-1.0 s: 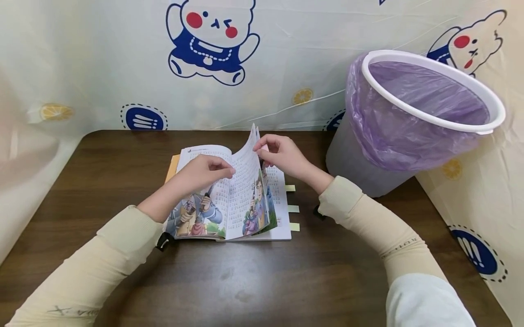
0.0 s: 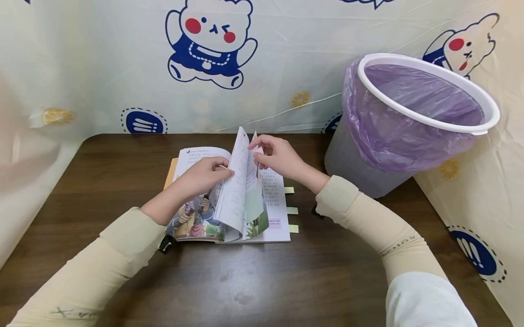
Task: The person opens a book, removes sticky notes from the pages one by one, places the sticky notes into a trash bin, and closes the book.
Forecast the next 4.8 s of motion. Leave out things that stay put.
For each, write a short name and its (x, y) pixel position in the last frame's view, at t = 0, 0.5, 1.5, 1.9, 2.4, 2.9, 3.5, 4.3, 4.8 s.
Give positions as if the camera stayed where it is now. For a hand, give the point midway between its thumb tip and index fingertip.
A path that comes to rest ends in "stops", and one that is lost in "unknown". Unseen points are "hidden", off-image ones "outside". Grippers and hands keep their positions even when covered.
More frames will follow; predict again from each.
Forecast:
pale blue-green square sticky note: (254, 203) (262, 206) (264, 210) (264, 210) (264, 210) (264, 210) (259, 211) (258, 206) (260, 203)
pink sticky tab: hidden (273, 171) (276, 181) stops
left hand: (226, 172) (197, 161) (190, 184) (197, 192) (198, 191) (206, 194) (222, 211) (222, 211) (225, 222)
right hand: (244, 153) (268, 161) (277, 184) (274, 188) (264, 190) (259, 205) (247, 217) (257, 215) (267, 211)

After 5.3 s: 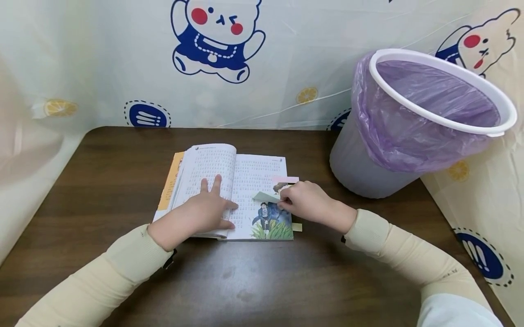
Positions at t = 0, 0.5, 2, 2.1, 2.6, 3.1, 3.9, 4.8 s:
pale blue-green square sticky note: (266, 197) (273, 191) (288, 172) (287, 170) (287, 155) (296, 135) (358, 85) (449, 54)
right hand: (274, 207) (281, 203) (293, 182) (293, 180) (297, 167) (306, 149) (361, 107) (437, 82)

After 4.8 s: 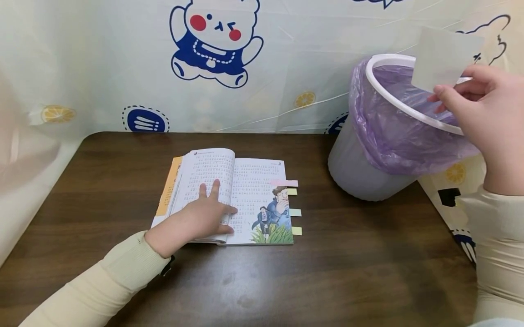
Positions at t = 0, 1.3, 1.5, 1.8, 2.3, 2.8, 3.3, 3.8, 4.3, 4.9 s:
right hand: (433, 86) (442, 99) (442, 101) (440, 103) (440, 90) (432, 78) (344, 117) (290, 164) (280, 181) (278, 182)

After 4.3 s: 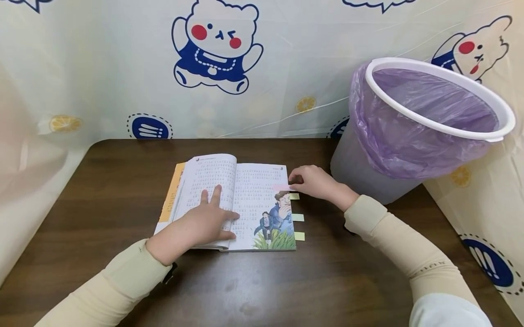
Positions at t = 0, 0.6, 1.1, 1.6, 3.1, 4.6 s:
pink sticky tab: (286, 187) (284, 187) (285, 186) (286, 187) (300, 172) (397, 105)
right hand: (282, 185) (280, 186) (283, 187) (287, 189) (303, 173) (409, 110)

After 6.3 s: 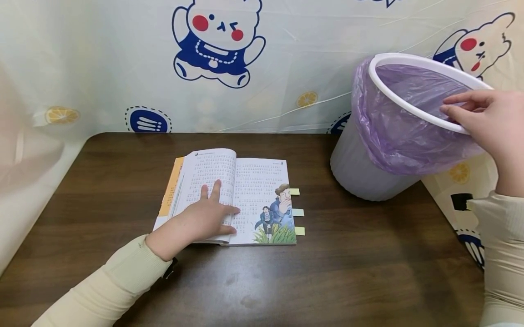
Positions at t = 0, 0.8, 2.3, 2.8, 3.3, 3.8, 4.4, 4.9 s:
yellow sticky tab: (295, 191) (295, 191) (295, 191) (295, 191) (295, 191) (293, 191) (294, 186) (291, 179)
left hand: (229, 223) (230, 222) (229, 223) (230, 225) (230, 224) (230, 223) (225, 210) (216, 201)
right hand: (435, 104) (435, 97) (346, 146) (305, 176) (290, 190) (288, 194) (286, 187) (280, 176)

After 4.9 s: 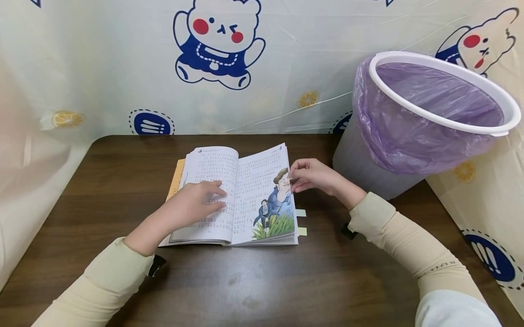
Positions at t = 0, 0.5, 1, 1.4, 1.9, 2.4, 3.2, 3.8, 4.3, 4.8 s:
yellow sticky tab: (292, 179) (275, 166) (267, 167) (261, 168) (253, 169) (276, 178) (280, 189) (278, 191) (277, 192) (275, 188)
left hand: (217, 201) (213, 189) (217, 175) (222, 182) (198, 168) (195, 177) (194, 191) (197, 186) (204, 201) (225, 216)
right hand: (281, 176) (263, 166) (234, 163) (226, 165) (244, 166) (266, 175) (275, 194) (272, 194) (270, 196) (267, 192)

